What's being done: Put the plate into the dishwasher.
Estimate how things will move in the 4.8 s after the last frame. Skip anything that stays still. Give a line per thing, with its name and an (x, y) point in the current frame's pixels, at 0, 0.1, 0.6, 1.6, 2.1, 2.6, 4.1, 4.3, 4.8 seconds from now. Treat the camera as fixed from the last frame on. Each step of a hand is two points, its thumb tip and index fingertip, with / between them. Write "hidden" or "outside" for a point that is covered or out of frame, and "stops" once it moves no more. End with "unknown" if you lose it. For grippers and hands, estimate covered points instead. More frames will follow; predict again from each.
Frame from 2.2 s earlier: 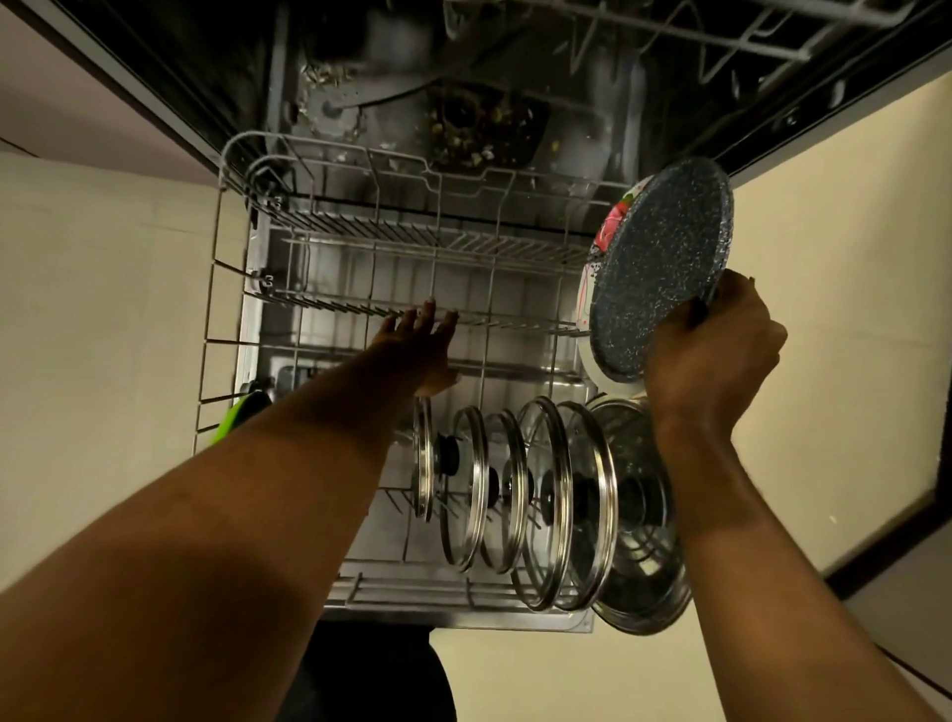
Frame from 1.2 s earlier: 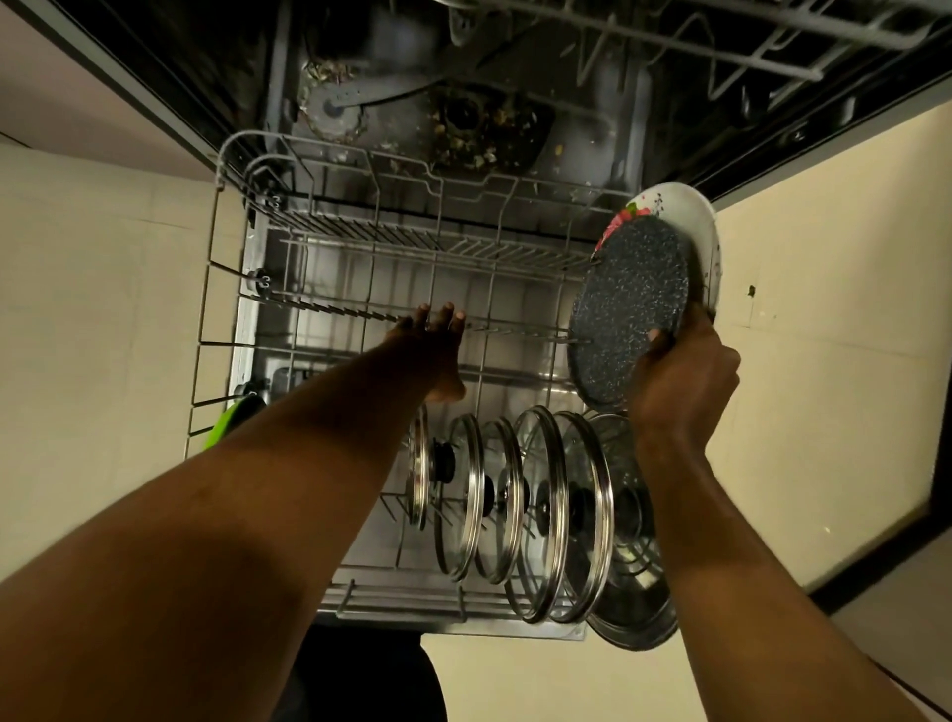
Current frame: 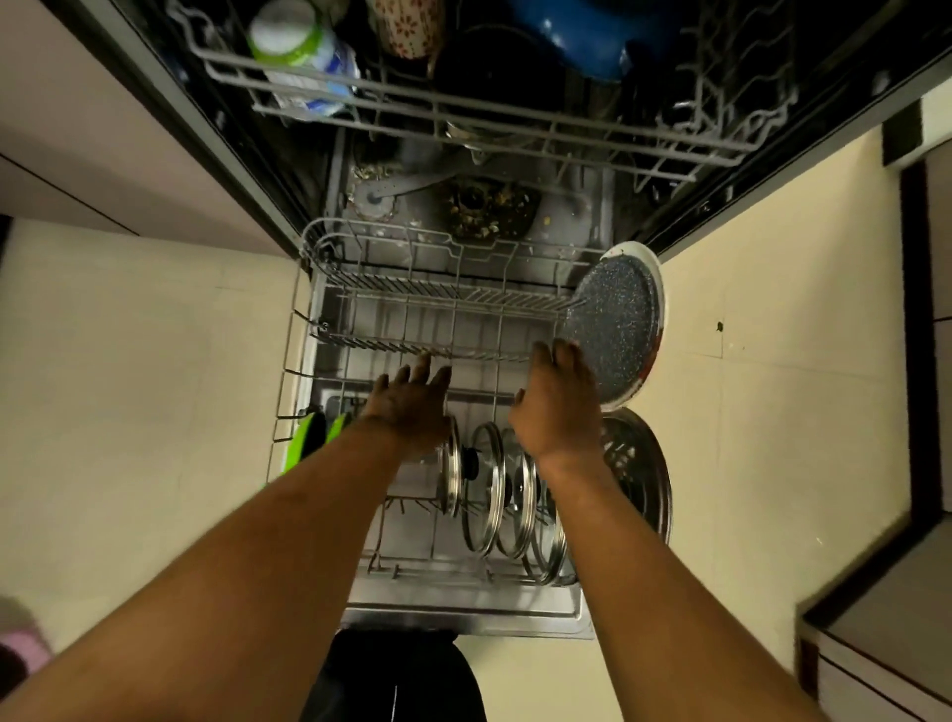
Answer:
left hand: (451, 415)/(445, 358) (437, 435)/(427, 370) (183, 573)/(166, 424) unknown
right hand: (524, 394)/(536, 344) (505, 417)/(517, 352) (274, 567)/(308, 414) unknown

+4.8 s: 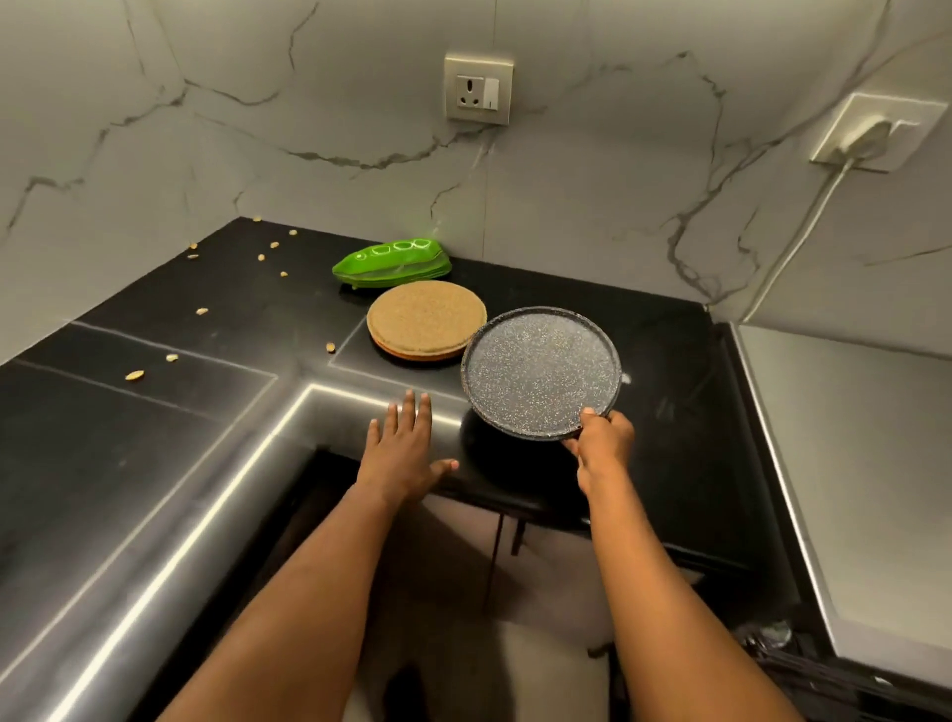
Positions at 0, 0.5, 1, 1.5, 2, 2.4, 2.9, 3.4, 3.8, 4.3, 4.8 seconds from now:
gray speckled plate: (541, 372) (557, 488) (581, 707) outside outside outside outside outside outside outside outside
left hand: (456, 462)/(421, 393) (462, 638)/(415, 540) outside outside outside outside outside outside outside outside outside
right hand: (584, 419)/(584, 413) (620, 562)/(618, 548) outside outside outside outside outside outside outside outside outside

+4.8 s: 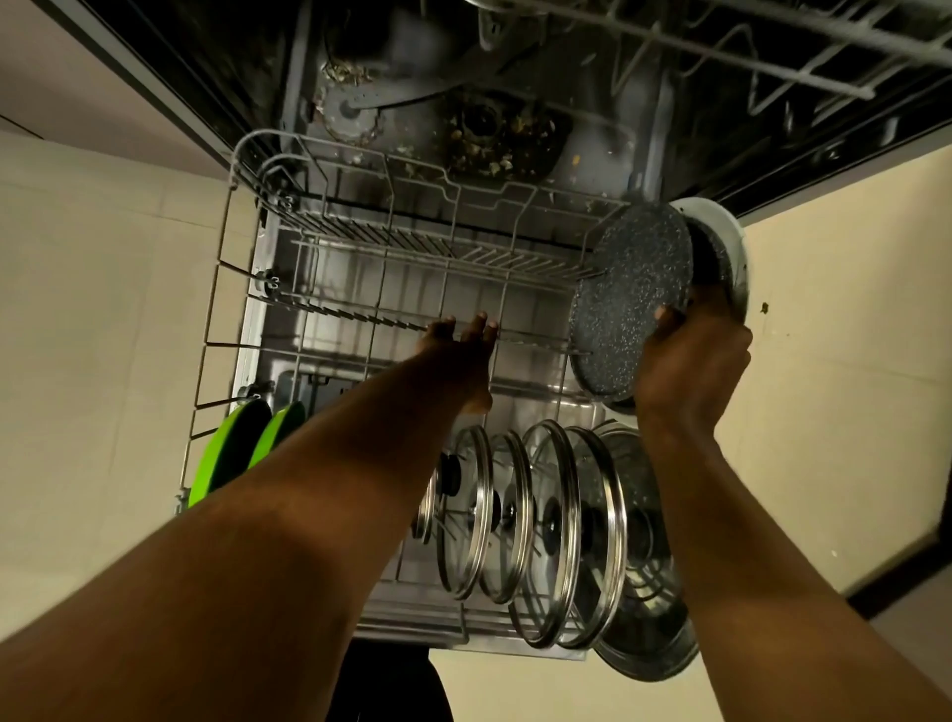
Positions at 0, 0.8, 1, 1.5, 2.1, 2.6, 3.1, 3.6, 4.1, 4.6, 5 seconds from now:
left hand: (481, 398)/(492, 316) (462, 393)/(493, 314) (451, 423)/(469, 334) outside/(88, 541) unknown
right hand: (685, 301)/(702, 283) (659, 321)/(683, 291) (580, 384)/(589, 342) outside/(485, 585) unknown

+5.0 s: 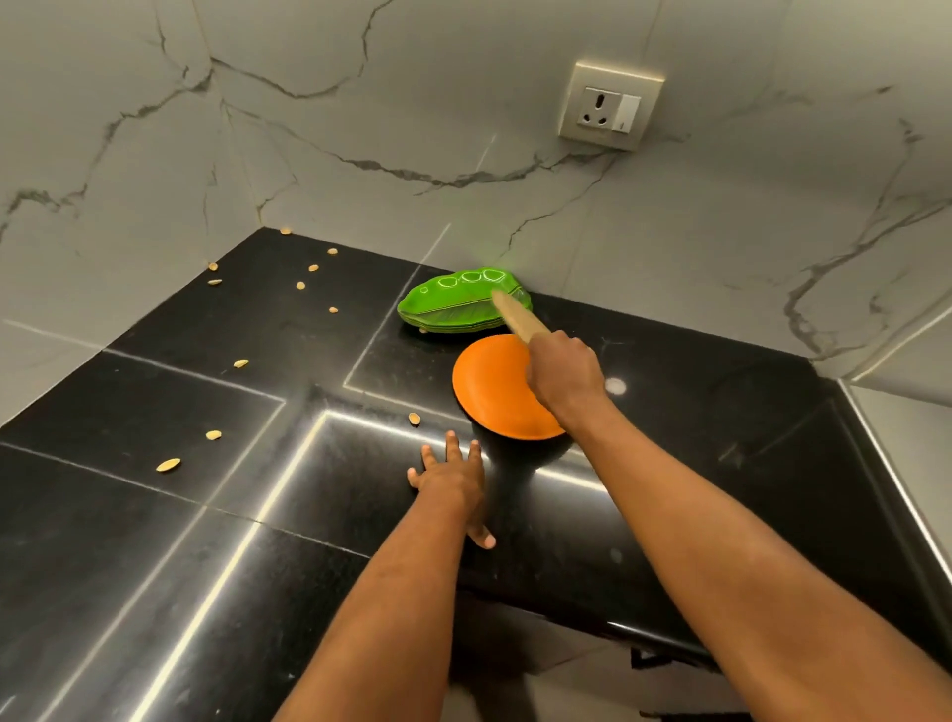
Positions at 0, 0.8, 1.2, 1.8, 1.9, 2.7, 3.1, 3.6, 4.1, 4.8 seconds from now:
tan speckled plate: (524, 322) (690, 482) (757, 623) outside outside outside outside outside outside outside
left hand: (486, 543)/(473, 438) (575, 598)/(556, 510) outside/(661, 702) outside outside outside outside outside outside outside
right hand: (550, 348)/(548, 349) (772, 580)/(759, 549) outside outside outside outside outside outside outside outside

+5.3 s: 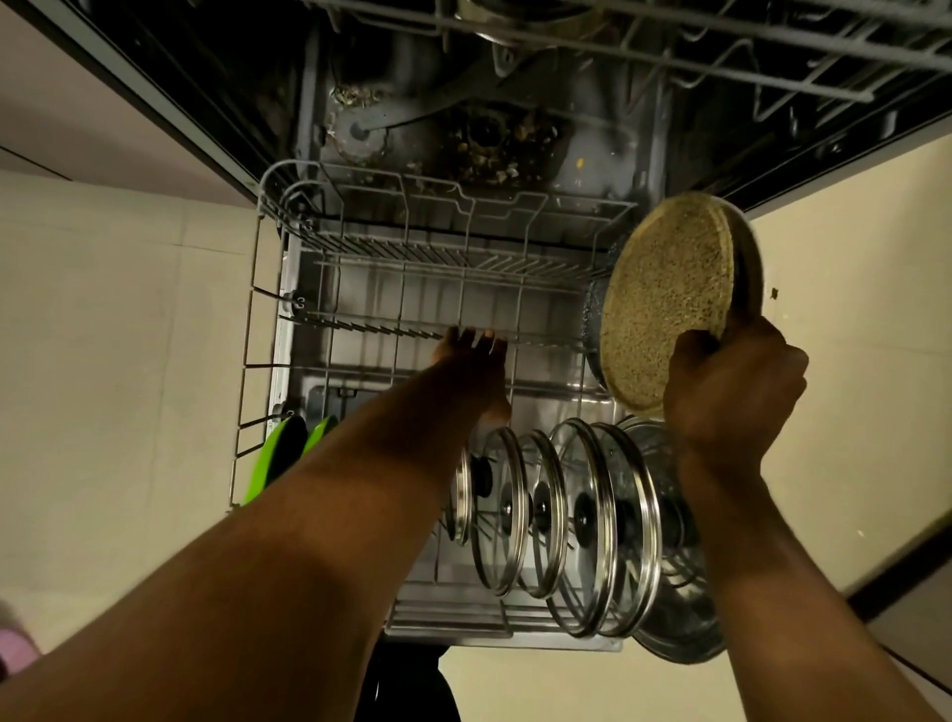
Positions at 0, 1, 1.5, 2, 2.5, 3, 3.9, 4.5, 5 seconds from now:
tan speckled plate: (666, 301) (637, 302) stops
left hand: (506, 408)/(504, 326) (495, 401)/(507, 327) (470, 478)/(462, 376) unknown
right hand: (711, 330)/(723, 332) (706, 341)/(712, 336) (593, 470)/(616, 415) unknown

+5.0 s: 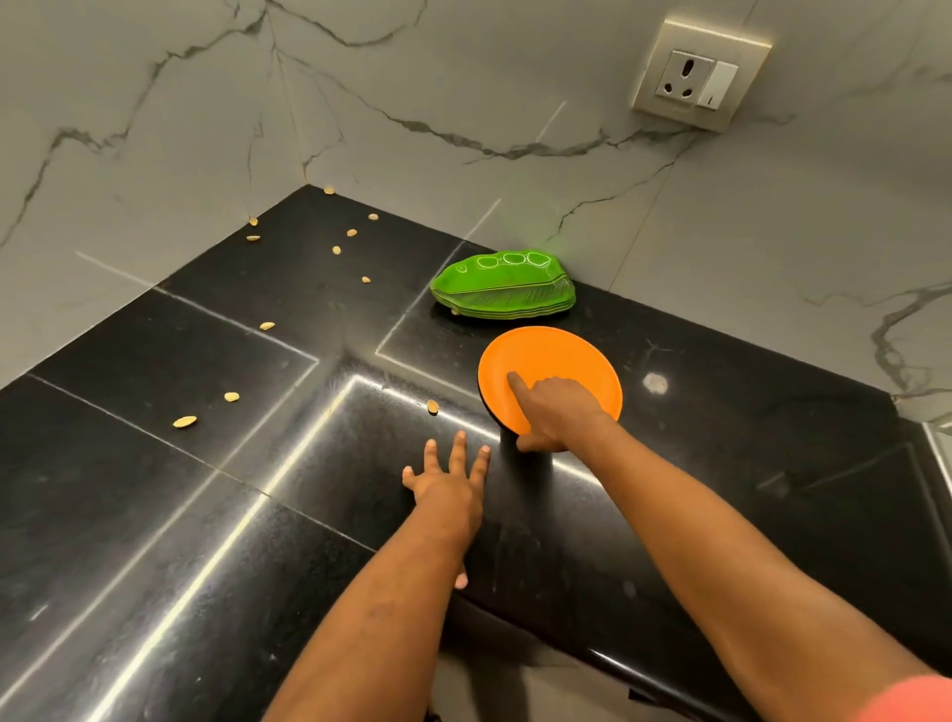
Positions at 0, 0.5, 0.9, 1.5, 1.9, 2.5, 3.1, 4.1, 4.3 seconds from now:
orange plate: (549, 381) (566, 372) (686, 385) (770, 523) (828, 684) outside outside outside outside
left hand: (455, 564)/(481, 444) (452, 568)/(482, 445) (469, 548)/(506, 456) (673, 682)/(669, 574) outside outside unknown
right hand: (519, 434)/(511, 362) (553, 394)/(543, 347) (747, 452)/(750, 440) (859, 640)/(843, 617) outside outside unknown

